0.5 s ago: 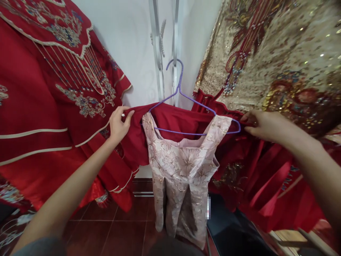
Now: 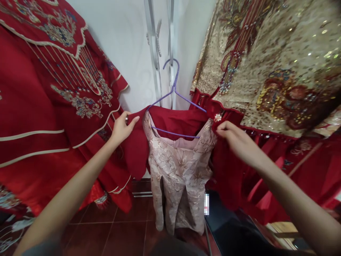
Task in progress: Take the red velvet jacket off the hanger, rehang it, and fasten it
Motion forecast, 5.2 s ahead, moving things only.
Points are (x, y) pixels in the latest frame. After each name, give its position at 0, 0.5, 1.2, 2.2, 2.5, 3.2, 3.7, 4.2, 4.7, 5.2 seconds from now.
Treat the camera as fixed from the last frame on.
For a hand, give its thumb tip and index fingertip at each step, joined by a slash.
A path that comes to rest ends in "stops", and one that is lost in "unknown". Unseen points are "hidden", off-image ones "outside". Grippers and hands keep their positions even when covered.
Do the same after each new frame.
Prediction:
red velvet jacket: (175, 125) (174, 126) (176, 136) (175, 141) stops
left hand: (138, 116)/(133, 117) (139, 120)/(135, 121) (141, 119)/(135, 123) (172, 133)/(171, 130) (172, 130)/(171, 126) (173, 132)/(174, 128) (174, 130)/(174, 128) (176, 130)/(176, 128) (179, 134)/(177, 129) (177, 134)/(177, 130)
right hand: (222, 129)/(224, 132) (207, 119)/(219, 127) (185, 129)/(192, 119) (182, 132)/(181, 128) stops

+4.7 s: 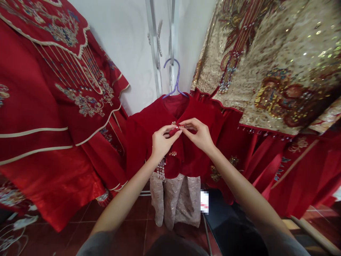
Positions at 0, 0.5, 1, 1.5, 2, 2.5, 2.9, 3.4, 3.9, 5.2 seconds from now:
right hand: (181, 129)/(180, 126) (181, 129)/(180, 126) (180, 128)/(182, 122) (181, 130)/(181, 123) (180, 129)/(181, 122) (180, 129)/(182, 122) (181, 129)/(182, 122) (182, 129)/(185, 121) (182, 128)/(184, 119) (182, 126)/(184, 117)

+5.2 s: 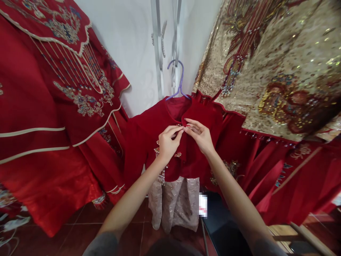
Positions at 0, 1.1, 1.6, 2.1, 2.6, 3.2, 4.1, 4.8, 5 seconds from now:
left hand: (183, 131)/(185, 127) (181, 128)/(184, 127) (180, 128)/(185, 127) (180, 132)/(182, 126) (178, 138)/(183, 138) (158, 156)/(165, 157) (163, 152)/(158, 147) (161, 152)/(158, 148) (160, 151)/(159, 147)
right hand: (184, 129)/(186, 120) (184, 129)/(186, 120) (183, 128)/(183, 119) (184, 131)/(187, 120) (199, 157)/(200, 150) (169, 160)/(167, 154) (167, 148)/(164, 145) stops

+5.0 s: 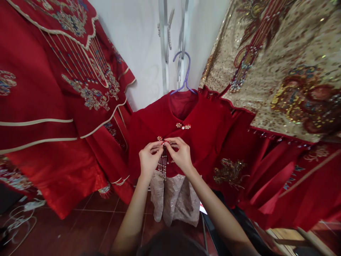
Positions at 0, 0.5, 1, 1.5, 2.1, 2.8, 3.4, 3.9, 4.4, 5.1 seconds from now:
left hand: (163, 146)/(162, 142) (163, 159)/(164, 156) (169, 170)/(172, 169) (174, 170)/(172, 163) (174, 169)/(173, 164) (167, 168)/(166, 163) (173, 167)/(172, 165) (174, 167)/(172, 167) (161, 145)/(162, 144) (171, 140)/(166, 136)
right hand: (167, 143)/(165, 140) (186, 154)/(183, 151) (177, 169)/(183, 167) (185, 167)/(184, 163) (177, 166)/(176, 163) (184, 163)/(184, 160) (177, 167)/(178, 163) (177, 167)/(178, 165) (184, 176)/(184, 173) (186, 180)/(185, 177)

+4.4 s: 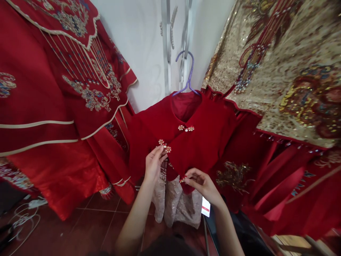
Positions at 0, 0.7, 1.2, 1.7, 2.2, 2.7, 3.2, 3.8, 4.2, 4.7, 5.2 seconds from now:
red velvet jacket: (179, 139) (181, 140) (183, 140) (182, 140) (182, 141) (181, 124) (171, 120) (128, 137) (127, 152) (148, 160) (140, 150)
pink brocade sleeveless dress: (178, 198) (178, 198) (178, 198) (178, 198) (178, 198) (178, 198) (178, 198) (183, 178) (184, 180) (189, 179) (185, 177)
left hand: (163, 148)/(163, 146) (173, 142)/(168, 138) (186, 132)/(188, 130) (188, 133)/(189, 133) (185, 128)/(186, 126) (149, 110)/(156, 90) (147, 106)/(142, 105) (102, 94)/(95, 91) (133, 116)/(129, 117) (153, 118)/(152, 121) (149, 113)/(150, 112)
right hand: (186, 180)/(186, 177) (188, 184)/(187, 181) (194, 188)/(193, 184) (190, 185)/(189, 181) (190, 161)/(188, 154) (206, 119)/(218, 108) unknown

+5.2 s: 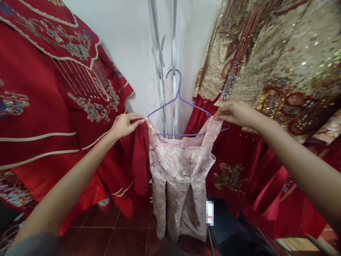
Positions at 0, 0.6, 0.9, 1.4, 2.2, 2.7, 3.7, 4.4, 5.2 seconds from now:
red velvet jacket: (139, 156) (142, 157) (138, 156) (139, 158) (131, 170) (142, 176) (153, 173) (146, 169) (136, 166)
pink brocade sleeveless dress: (180, 178) (180, 177) (178, 175) (181, 178) (174, 190) (190, 197) (199, 194) (193, 190) (183, 184)
left hand: (145, 121)/(146, 121) (146, 117)/(146, 118) (140, 116)/(140, 116) (144, 117)/(142, 117) (130, 140)/(128, 140) (156, 131)/(155, 132) (164, 147)/(164, 150) (146, 133)/(145, 133) (135, 130)/(134, 131)
right hand: (216, 118)/(215, 119) (220, 116)/(219, 117) (228, 119)/(228, 120) (222, 115)/(223, 116) (229, 142)/(230, 143) unknown

